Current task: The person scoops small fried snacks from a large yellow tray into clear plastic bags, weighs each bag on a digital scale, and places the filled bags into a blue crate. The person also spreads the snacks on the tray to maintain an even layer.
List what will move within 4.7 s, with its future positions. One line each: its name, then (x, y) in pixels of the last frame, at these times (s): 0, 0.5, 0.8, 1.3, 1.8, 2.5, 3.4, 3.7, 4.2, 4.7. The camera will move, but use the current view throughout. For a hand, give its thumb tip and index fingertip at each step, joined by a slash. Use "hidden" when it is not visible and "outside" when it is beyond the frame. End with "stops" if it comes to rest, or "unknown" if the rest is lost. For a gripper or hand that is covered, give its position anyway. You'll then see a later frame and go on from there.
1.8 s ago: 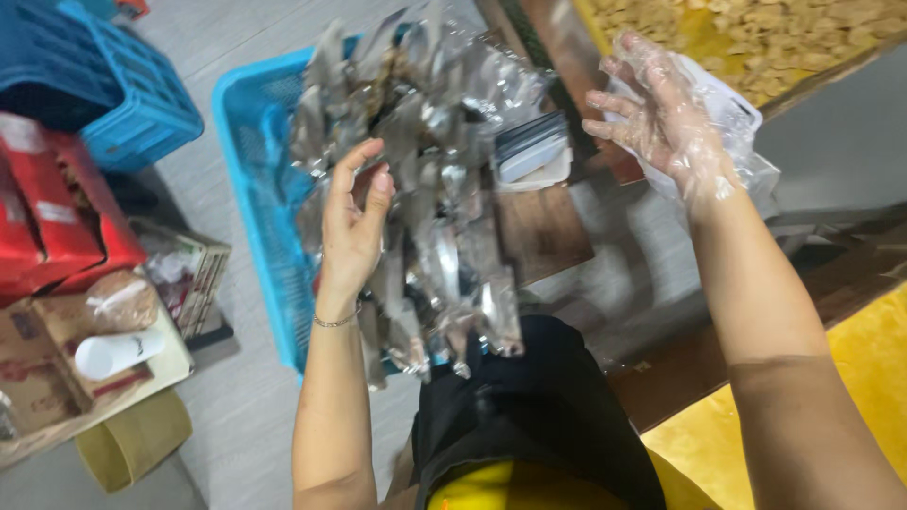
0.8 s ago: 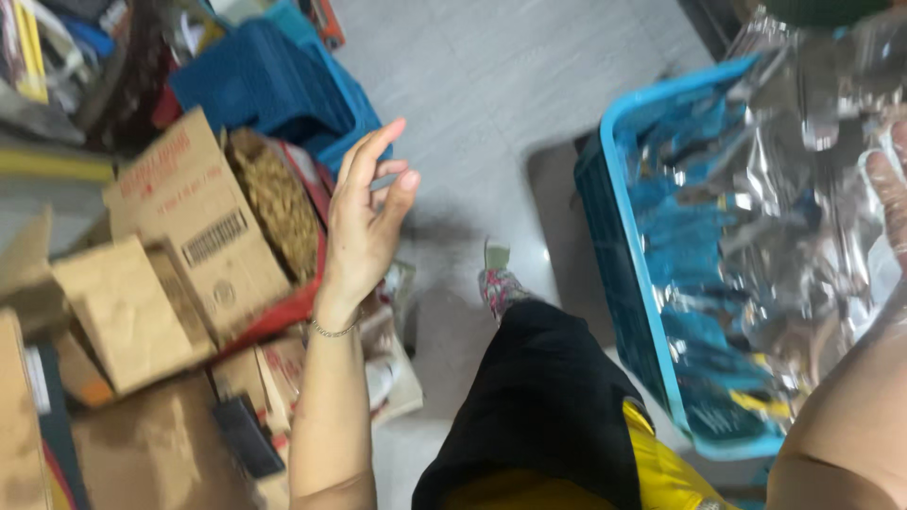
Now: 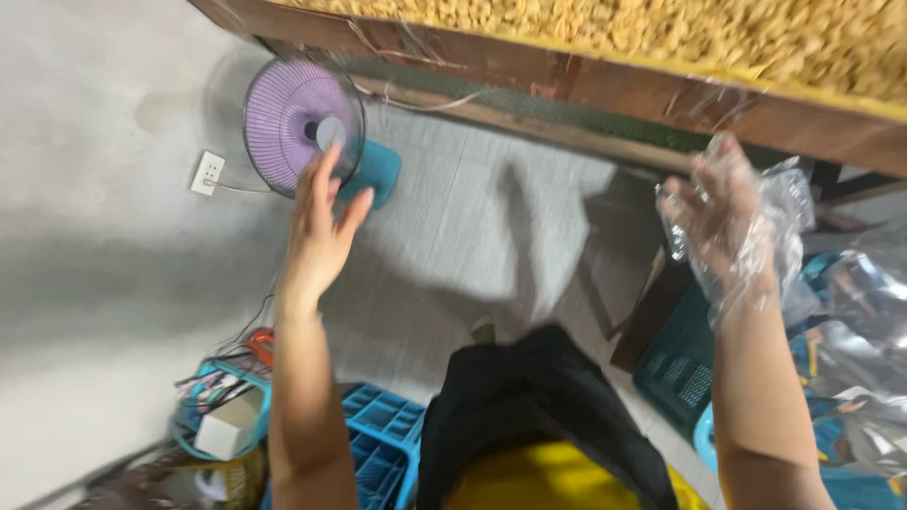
pile of small fried snacks: (666, 31) (666, 31) (666, 31) outside outside outside outside outside outside outside
left hand: (371, 207)/(335, 154) outside (491, 9)/outside (501, 8)/outside outside (281, 36)/(249, 33) outside outside (350, 72)/(359, 75) (539, 15)/(547, 41)
right hand: (736, 167)/(718, 146) outside outside outside outside outside outside outside (333, 73)/(333, 73) (553, 50)/(562, 29)

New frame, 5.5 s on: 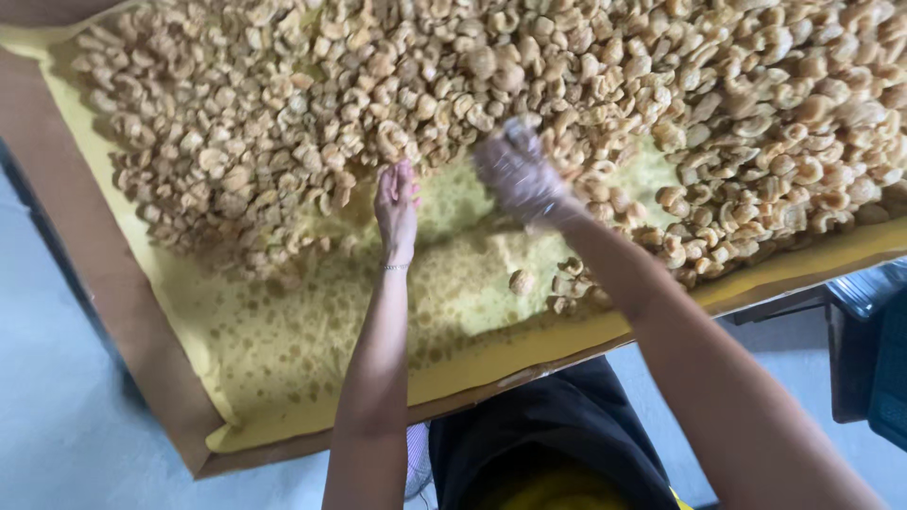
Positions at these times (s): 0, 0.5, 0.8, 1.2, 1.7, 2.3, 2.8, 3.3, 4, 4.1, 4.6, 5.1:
pile of small fried snacks: (496, 99) (548, 72) (568, 101) (551, 81) (494, 69) (335, 93) (525, 10) (359, 56) (615, 41) (612, 29) (433, 44) (579, 53)
left hand: (403, 169)/(408, 162) (468, 149)/(471, 143) (469, 161)/(468, 153) (474, 163)/(470, 151) (334, 196)/(335, 183) (174, 310)/(165, 303) (128, 246)/(113, 234) (125, 252)/(112, 237) (121, 253)/(98, 239) (125, 254)/(103, 239) (134, 259)/(109, 246) (129, 260)/(106, 247)
right hand: (481, 221)/(475, 154) (570, 192)/(572, 185) (557, 317)/(532, 297) (686, 177)/(698, 99) (588, 95)/(602, 68) (225, 281)/(191, 271) (473, 48)/(459, 17) (196, 241)/(155, 223) outside outside (133, 130)/(125, 113) outside

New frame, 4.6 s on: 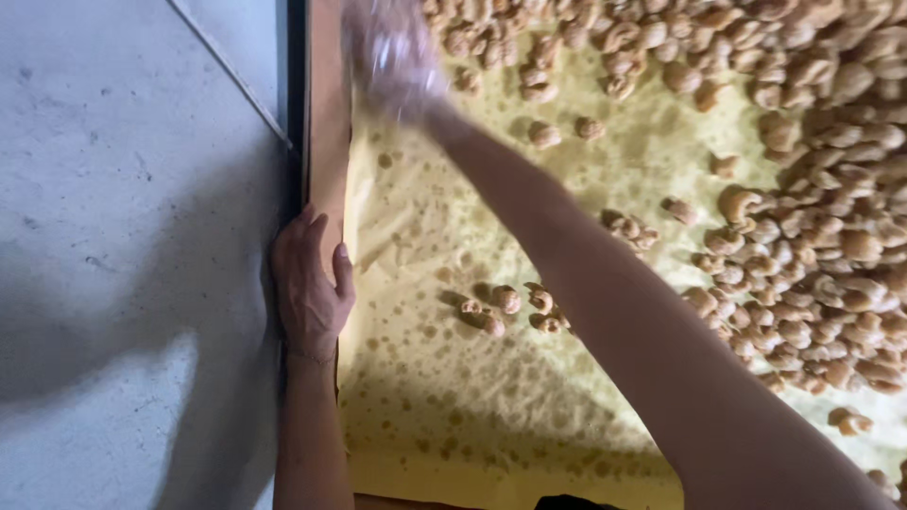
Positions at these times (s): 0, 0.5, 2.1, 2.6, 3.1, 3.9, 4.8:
pile of small fried snacks: (801, 170) (868, 217) outside outside outside outside outside
left hand: (342, 243)/(322, 217) (332, 239)/(315, 215) (330, 231)/(313, 207) (333, 231)/(319, 209) (327, 226)/(315, 210) (637, 269)/(638, 237) (707, 334)/(711, 308)
right hand: (364, 64)/(363, 38) (733, 27)/(748, 13) (796, 189)/(833, 173) (663, 232)/(671, 206) (495, 303)/(485, 281) (831, 297)/(833, 287) (826, 298)/(823, 258)

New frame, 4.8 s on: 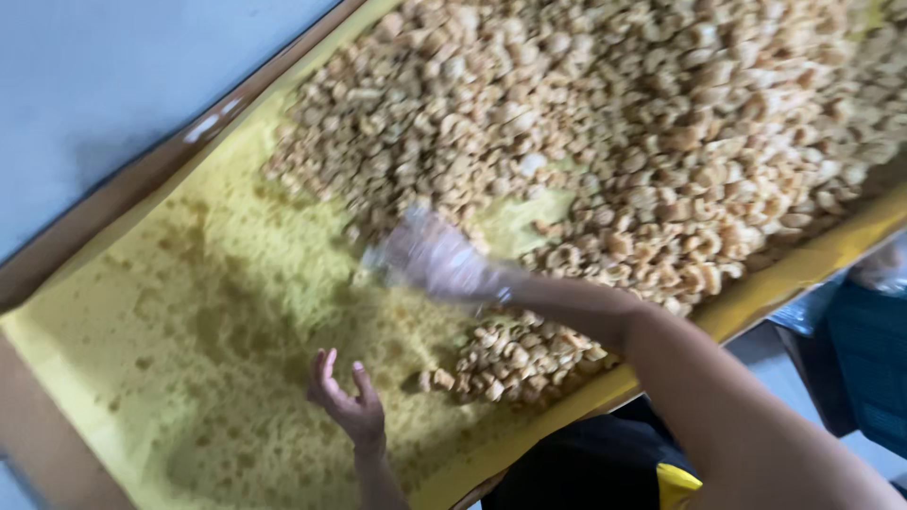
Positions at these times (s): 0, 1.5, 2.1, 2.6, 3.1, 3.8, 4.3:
pile of small fried snacks: (595, 156) (586, 145) (647, 149) (664, 142) (700, 123) (672, 125) (694, 135)
left hand: (356, 362)/(332, 350) (362, 363)/(338, 351) (379, 335)/(356, 321) (439, 285)/(413, 265) (460, 271)/(442, 247) (473, 266)/(460, 244) (448, 308)/(430, 284)
right hand: (430, 272)/(392, 258) (310, 253)/(282, 237) (444, 60)/(428, 27) outside (521, 176)/(495, 153) (698, 107)/(704, 29) (510, 309)/(487, 284)

